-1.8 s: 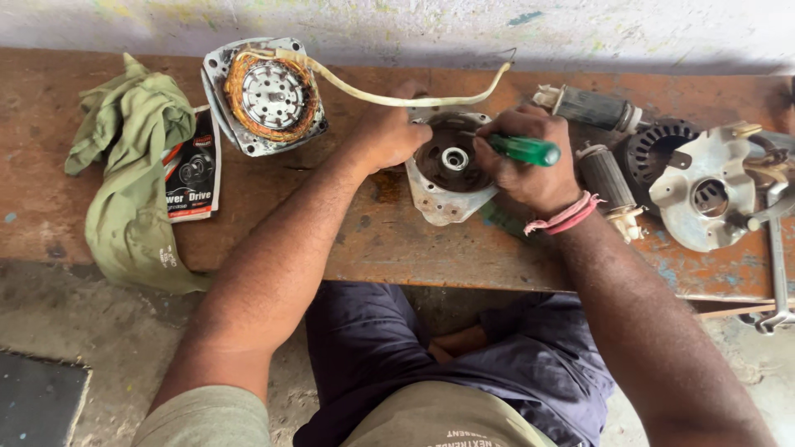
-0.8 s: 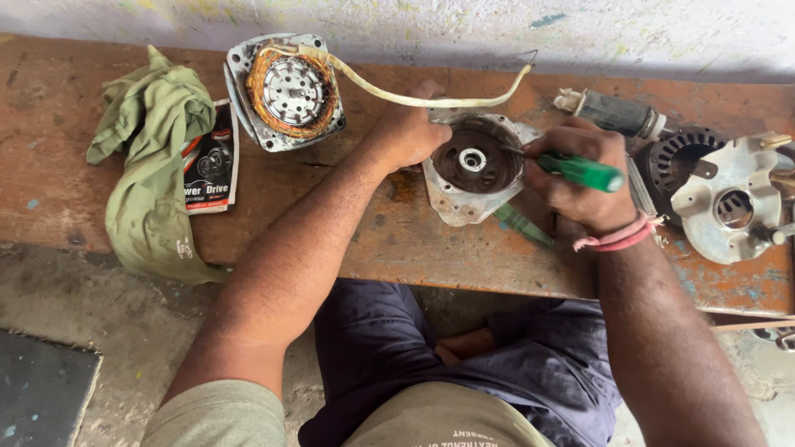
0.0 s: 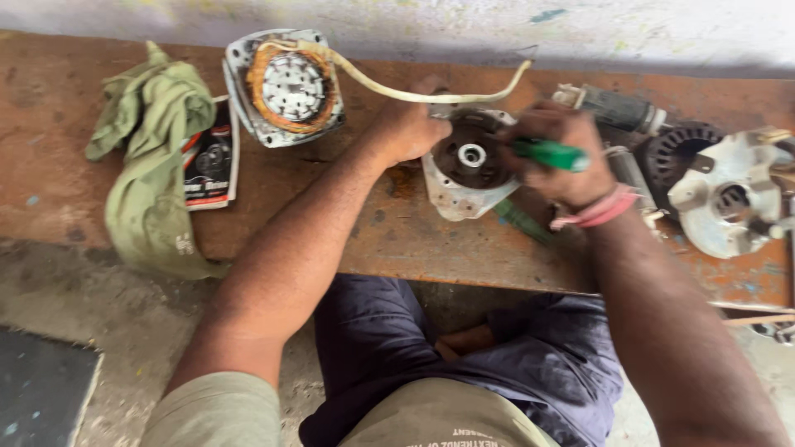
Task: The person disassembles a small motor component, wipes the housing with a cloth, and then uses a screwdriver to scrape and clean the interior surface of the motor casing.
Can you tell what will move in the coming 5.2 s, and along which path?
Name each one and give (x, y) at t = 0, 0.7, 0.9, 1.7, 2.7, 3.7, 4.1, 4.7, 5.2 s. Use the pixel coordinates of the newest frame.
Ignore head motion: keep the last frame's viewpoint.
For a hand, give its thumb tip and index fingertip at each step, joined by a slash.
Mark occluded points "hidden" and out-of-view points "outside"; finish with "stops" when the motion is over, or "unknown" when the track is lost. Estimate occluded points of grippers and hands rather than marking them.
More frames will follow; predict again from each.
large green-handled screwdriver: (534, 149) (536, 139) (525, 134) (553, 115) (584, 119) (534, 123) (555, 112) (527, 99) (553, 102)
left hand: (443, 132)/(442, 92) (457, 115)/(433, 84) (456, 115)/(444, 99) (455, 117)/(443, 98) (441, 119)/(424, 102) (447, 138)/(449, 107) stops
right hand: (502, 145)/(505, 140) (500, 143)/(502, 136) (497, 139)/(499, 133) (495, 131)/(497, 122) (529, 143)/(531, 131) (506, 127)/(506, 124) (507, 129)/(513, 123) (494, 124)/(500, 115) (498, 121)/(505, 114)

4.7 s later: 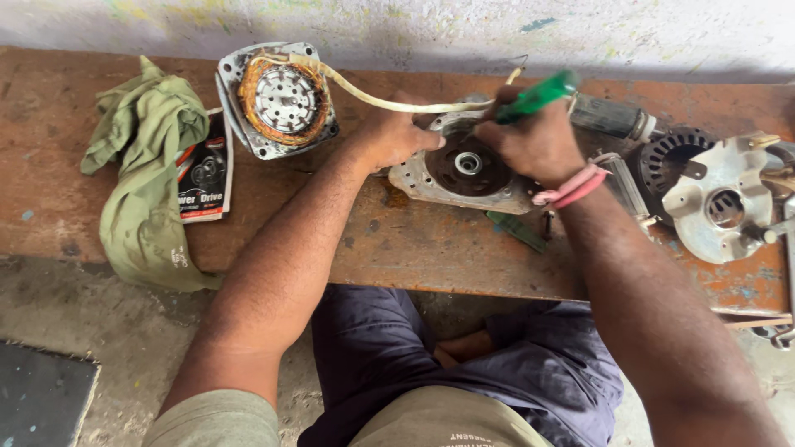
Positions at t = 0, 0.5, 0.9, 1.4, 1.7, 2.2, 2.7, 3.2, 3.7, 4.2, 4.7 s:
large green-handled screwdriver: (520, 106) (547, 109) (548, 119) (540, 130) (560, 128) (535, 111) (532, 114) (569, 113) (530, 116) (499, 131) (527, 116)
left hand: (442, 145)/(441, 116) (444, 145)/(444, 112) (445, 145)/(443, 113) (444, 144)/(448, 114) (445, 145)/(449, 112) (447, 145)/(448, 119) (450, 145)/(450, 114) (453, 127)/(452, 113) stops
right hand: (489, 131)/(494, 122) (493, 128)/(499, 121) (493, 136)/(502, 131) (500, 139)/(508, 135) (502, 144)/(510, 137) (497, 132)/(506, 127) (490, 135)/(503, 123) (504, 136)/(519, 131) (480, 133)/(493, 127) (461, 146)/(469, 140) (481, 137)/(487, 134)

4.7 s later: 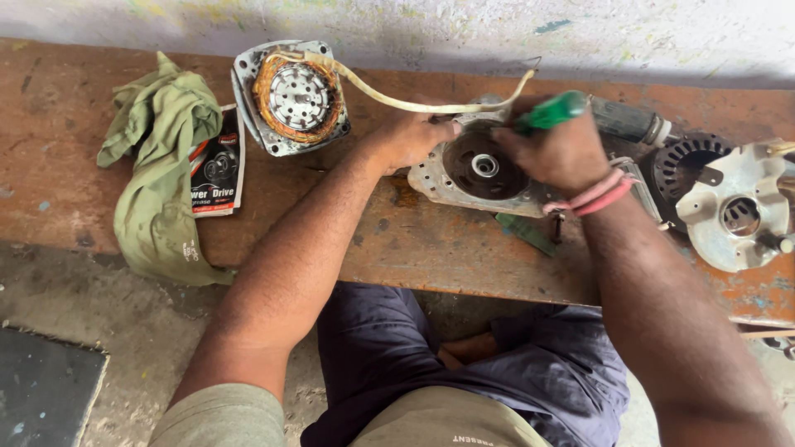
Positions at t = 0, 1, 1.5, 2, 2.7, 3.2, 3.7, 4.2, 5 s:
triangular metal motor end housing: (484, 166) (488, 168) (468, 165) stops
large green-handled screwdriver: (538, 118) (559, 125) (596, 125) (574, 147) (549, 155) (584, 124) (590, 105) (548, 112) (528, 120)
left hand: (460, 129)/(464, 115) (460, 141)/(455, 97) (456, 121)/(437, 81) (455, 136)/(441, 108) (448, 137)/(432, 103) (453, 131)/(433, 126) stops
right hand: (491, 138)/(497, 135) (524, 141)/(530, 137) (536, 138)/(539, 134) (532, 152)/(534, 154) (512, 147)/(518, 158) (532, 137)/(542, 139) (526, 120)/(535, 123) (504, 116)/(516, 121) (495, 122)/(507, 125)

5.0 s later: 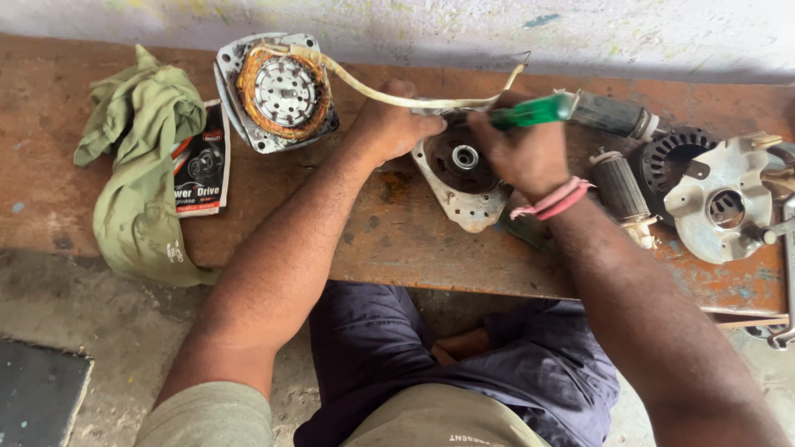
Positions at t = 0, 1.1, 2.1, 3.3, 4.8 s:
large green-handled screwdriver: (518, 115) (552, 114) (557, 126) (526, 114) (558, 126)
left hand: (443, 126)/(422, 117) (447, 118)/(423, 110) (443, 139)/(423, 127) (442, 144)/(448, 110) (438, 145)/(445, 118)
right hand: (485, 118)/(497, 120) (498, 116)/(507, 122) (509, 137)/(518, 135) (486, 124)/(493, 127) (500, 139)/(511, 143)

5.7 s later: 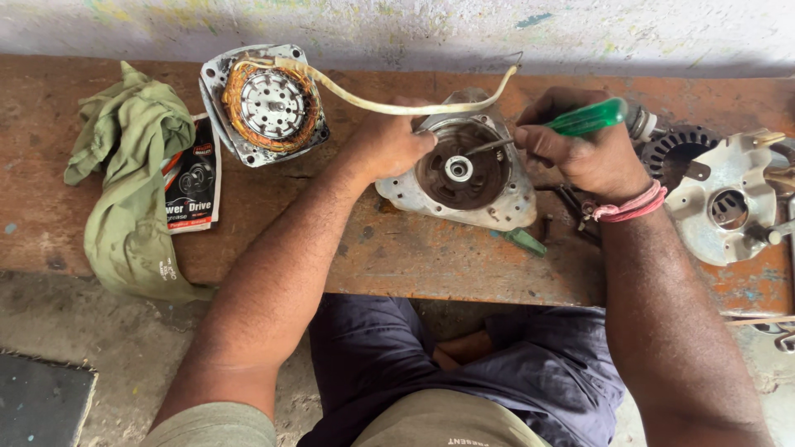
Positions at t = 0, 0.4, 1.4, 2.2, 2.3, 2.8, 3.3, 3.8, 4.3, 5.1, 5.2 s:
large green-handled screwdriver: (555, 127) (564, 125) (509, 128) (502, 133) (532, 122) (517, 127) (533, 115) (498, 151) (514, 144) (555, 125) (576, 118)
left hand: (433, 140)/(437, 116) (444, 130)/(440, 112) (445, 131)/(442, 113) (445, 131)/(440, 118) (446, 130)/(437, 116) (449, 132)/(444, 117) (451, 132)/(447, 112) (449, 131)/(440, 112) (447, 131)/(440, 114) (437, 148)/(430, 107) (436, 138)/(418, 86)
right hand: (522, 134)/(525, 128) (528, 134)/(525, 121) (497, 132)/(493, 126) (487, 137)/(487, 134) (491, 132)/(491, 127) (500, 118)/(502, 123) (495, 129)/(491, 127) (474, 152)/(480, 150) (474, 153)/(481, 148) (523, 124)/(524, 124) (535, 115)/(535, 119)

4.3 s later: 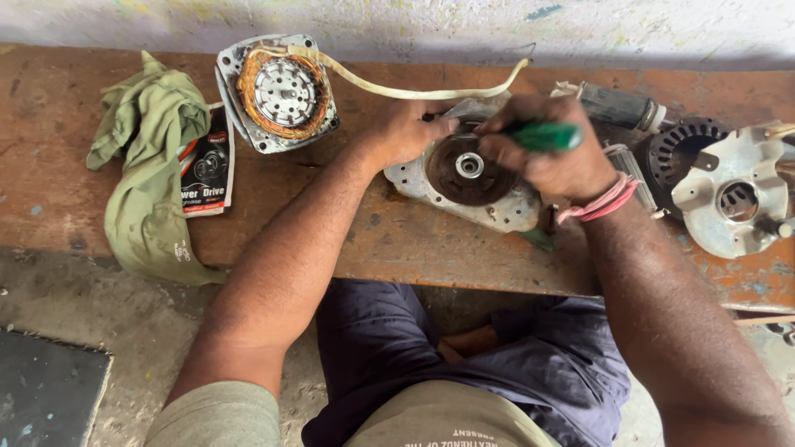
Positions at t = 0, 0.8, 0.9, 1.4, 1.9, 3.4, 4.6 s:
large green-handled screwdriver: (522, 137) (563, 118) (585, 111) (561, 131) (544, 119) (569, 112) (568, 112)
left hand: (456, 125)/(449, 109) (445, 141)/(439, 101) (445, 132)/(428, 81) (453, 136)/(430, 108) (467, 131)/(459, 114) (461, 130)/(452, 110) (463, 129)/(447, 120)
right hand: (481, 146)/(489, 141) (531, 116)/(532, 117) (543, 108)/(543, 112) (531, 144)/(532, 131) (523, 120)/(522, 124) (508, 122)/(512, 122) (536, 115)/(566, 100)

